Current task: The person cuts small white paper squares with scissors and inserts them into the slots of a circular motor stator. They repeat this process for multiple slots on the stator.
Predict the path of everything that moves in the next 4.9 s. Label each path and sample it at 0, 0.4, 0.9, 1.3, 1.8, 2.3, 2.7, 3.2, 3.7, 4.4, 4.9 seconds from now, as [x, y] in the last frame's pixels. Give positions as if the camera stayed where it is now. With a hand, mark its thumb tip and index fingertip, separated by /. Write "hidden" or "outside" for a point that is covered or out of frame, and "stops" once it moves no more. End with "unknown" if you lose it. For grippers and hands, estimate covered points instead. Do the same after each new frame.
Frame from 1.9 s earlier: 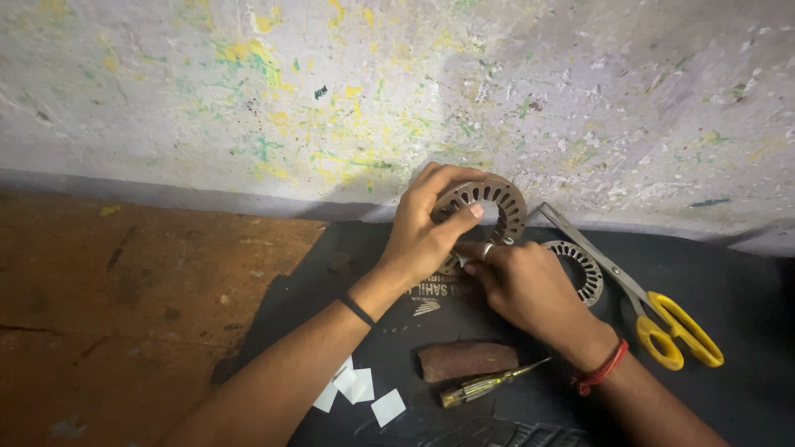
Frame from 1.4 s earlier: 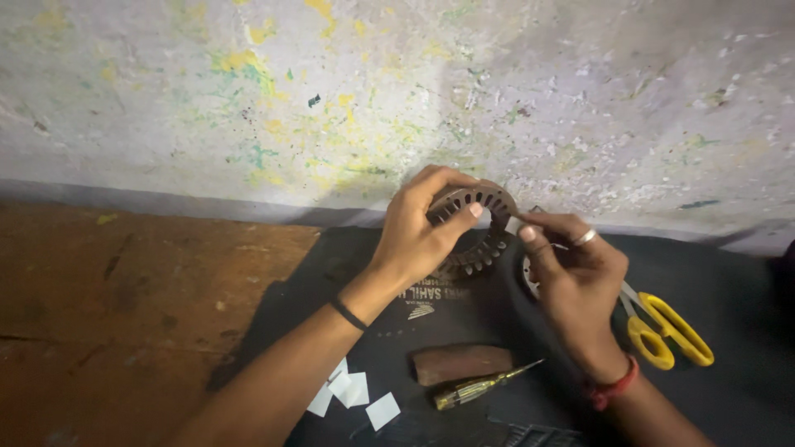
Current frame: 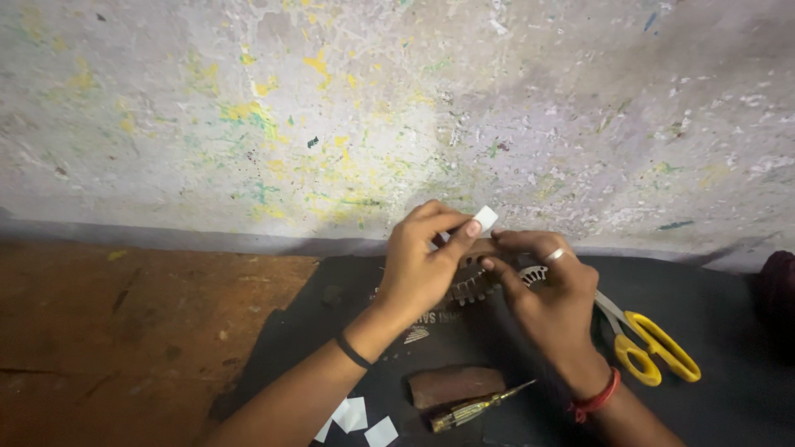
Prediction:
rusty brown motor stator: [467, 269] [461, 273] [474, 286] [470, 283] [470, 282] [469, 281] [470, 278] [468, 280] [468, 280] stops
small white paper square: [483, 220] [477, 211] [488, 222] [466, 207] [443, 205] [451, 207] [449, 210] [446, 211] [445, 212] [447, 218] [447, 219]
yellow-handled scissors: [614, 314] [614, 314] [614, 314] [614, 314] [597, 301] [601, 301] [560, 263] [517, 246] [508, 257] [511, 263] [511, 263]
left hand: [477, 226]/[475, 220] [465, 214]/[477, 228] [488, 232]/[486, 236] [469, 216]/[469, 231] [449, 208]/[457, 213] [452, 216]/[457, 217] [450, 213]/[447, 207] [452, 213]/[449, 202] [453, 221]/[452, 217] [458, 226]/[464, 227] [460, 228]/[465, 230]
right hand: [488, 260]/[501, 239] [489, 258]/[493, 234] [504, 232]/[503, 223] [508, 241]/[509, 222] [632, 395]/[637, 366] [648, 369]/[663, 319] [635, 340]/[629, 269] [524, 318]/[524, 249] [513, 328]/[517, 263] [516, 335]/[520, 267] [520, 338]/[518, 270]

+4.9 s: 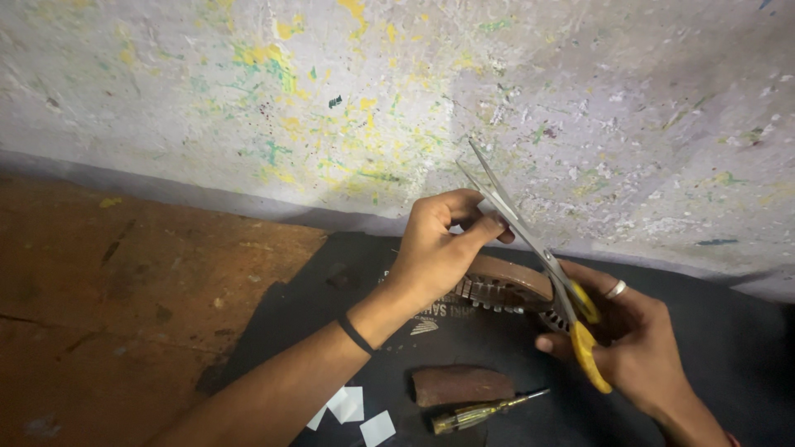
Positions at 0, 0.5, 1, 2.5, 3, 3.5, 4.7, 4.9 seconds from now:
small white paper square: [491, 205] [494, 206] [492, 207] [496, 217] [496, 217] [501, 222] stops
left hand: [505, 218]/[510, 221] [503, 220]/[509, 221] [503, 219]/[509, 215] [508, 228]/[519, 229] [508, 228]/[517, 228] [514, 233]/[521, 235] stops

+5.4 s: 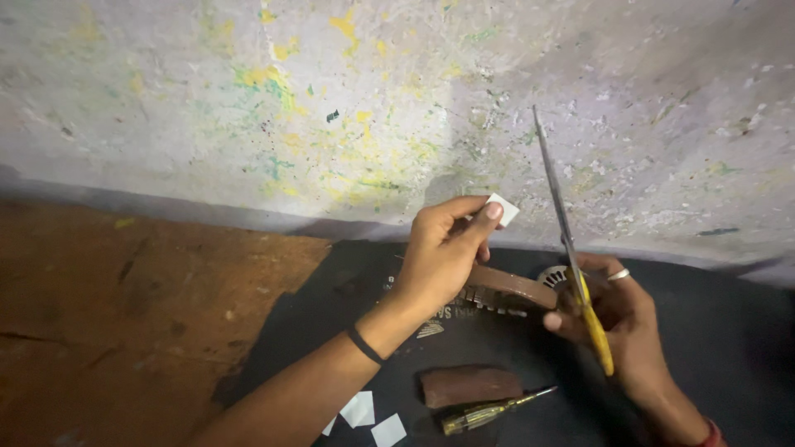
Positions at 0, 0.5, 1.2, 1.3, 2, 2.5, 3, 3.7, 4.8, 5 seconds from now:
yellow-handled scissors: [569, 251] [548, 260] [546, 259] [544, 259] [545, 260] [546, 261] [548, 261] [547, 261] [550, 260] [596, 259]
left hand: [497, 213]/[506, 215] [496, 211]/[499, 195] [495, 220]/[503, 207] [498, 217]/[502, 211] [500, 226]/[507, 211] [501, 223]/[509, 221] [502, 223]/[510, 214] [502, 222]/[509, 219] [502, 221]/[511, 223] [491, 211]/[505, 213]
right hand: [547, 321]/[566, 270] [537, 334]/[549, 275] [552, 339]/[550, 276] [549, 340]/[549, 277] [540, 336]/[550, 275] [539, 338]/[552, 278] [546, 337]/[553, 280] [552, 335]/[554, 282] [562, 335]/[559, 280] [601, 322]/[605, 265]

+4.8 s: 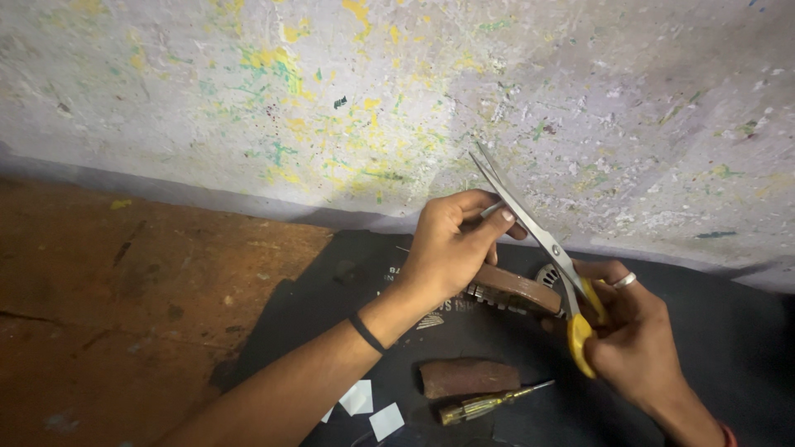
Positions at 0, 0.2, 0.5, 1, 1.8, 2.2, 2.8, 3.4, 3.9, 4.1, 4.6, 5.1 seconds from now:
rusty brown motor stator: [513, 288] [514, 283] [514, 282] [512, 283] [519, 289] [507, 281] [508, 243] [509, 244] [503, 244] [503, 243] [504, 243] [497, 243]
small white paper square: [499, 209] [504, 204] [495, 193] [486, 188] [516, 198] [543, 184] [524, 181] [527, 193] [517, 188] [517, 190] [530, 181] [511, 195]
yellow-handled scissors: [559, 255] [604, 255] [660, 294] [606, 310] [633, 319] stops
left hand: [513, 213]/[521, 216] [502, 203]/[516, 205] [488, 192]/[493, 190] [483, 191]/[479, 191] [492, 215]/[501, 207] [486, 198]/[485, 208] [518, 204]/[507, 173] [513, 203]/[512, 198] [520, 212]/[515, 204] [511, 211]/[513, 196] [518, 217]/[520, 200] [513, 206]/[506, 202]
right hand: [566, 330]/[566, 275] [605, 318]/[611, 261] [687, 292]/[676, 282] [656, 345]/[639, 318] [537, 210]/[528, 191] [557, 191]/[552, 178] [531, 203]/[526, 192] [533, 196]/[552, 178] [525, 194]/[523, 186] [508, 210]/[523, 188] [530, 196]/[542, 179] [514, 216]/[520, 196]

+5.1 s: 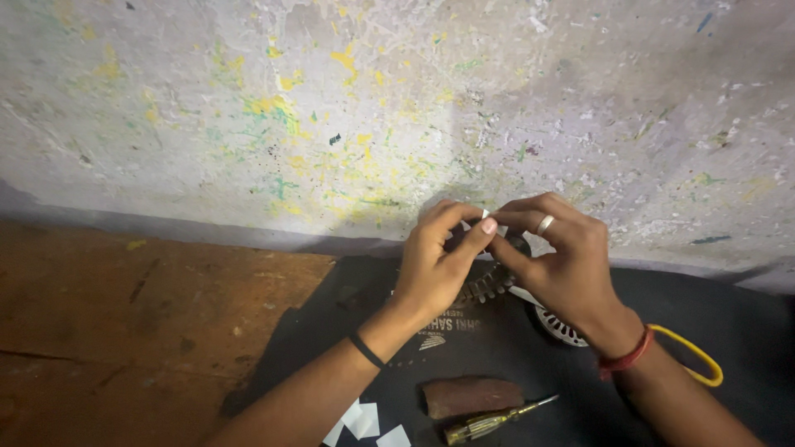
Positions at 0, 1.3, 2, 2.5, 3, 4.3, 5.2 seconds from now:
small white paper square: [487, 216] [483, 212] [469, 210] [466, 210] [473, 212] stops
yellow-handled scissors: [589, 324] [589, 324] [603, 328] [625, 322] [566, 249] [530, 253] [533, 256]
left hand: [490, 226]/[485, 222] [492, 224]/[494, 219] [471, 213]/[475, 220] [468, 212]/[479, 216] [479, 216]/[485, 216] [480, 228]/[485, 221] [482, 232]/[489, 222]
right hand: [492, 235]/[495, 217] [504, 210]/[500, 210] [643, 381]/[622, 332] [689, 363]/[667, 318] [581, 333]/[589, 257] [542, 333]/[545, 262] [551, 331]/[551, 265]

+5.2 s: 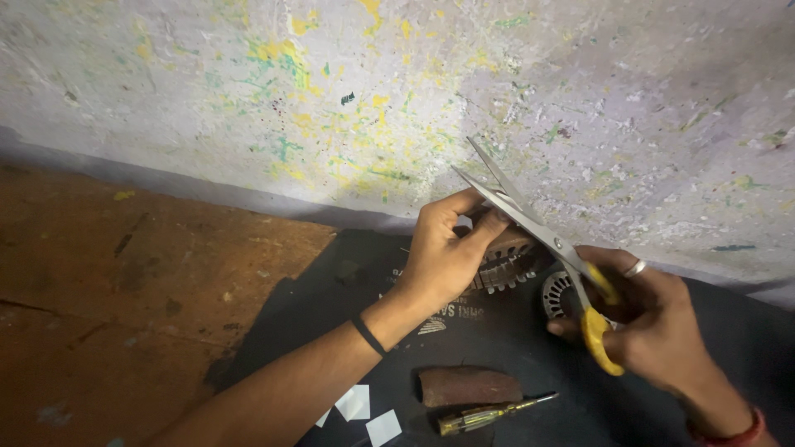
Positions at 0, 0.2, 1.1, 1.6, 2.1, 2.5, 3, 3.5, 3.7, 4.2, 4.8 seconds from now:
rusty brown motor stator: [494, 256] [494, 256] [496, 259] [496, 258] [503, 261] [504, 262] [505, 263] [507, 263] [510, 263] [516, 260] [518, 266]
small white paper square: [497, 199] [497, 198] [498, 202] [500, 200] [503, 210] [504, 211] [506, 212] [507, 213] [510, 215] [514, 205] [519, 207]
yellow-handled scissors: [563, 248] [564, 248] [568, 247] [570, 249] [568, 250] [568, 249] [571, 251] [574, 251] [576, 249] [717, 326] [709, 384]
left hand: [507, 216]/[515, 205] [508, 215]/[517, 206] [511, 216]/[518, 205] [505, 214]/[518, 211] [514, 220]/[524, 214] [512, 222]/[524, 216] [514, 223]/[525, 218] [516, 223]/[526, 219] [517, 223]/[527, 219] [508, 198]/[522, 215] [514, 206]/[519, 223]
right hand: [566, 329]/[574, 259] [569, 330]/[578, 260] [580, 323]/[582, 262] [594, 324]/[586, 262] [573, 327]/[580, 263] [571, 327]/[580, 263] [591, 322]/[590, 264] [604, 322]/[594, 263] [613, 322]/[596, 263] [708, 375]/[700, 341] [637, 280]/[635, 241]

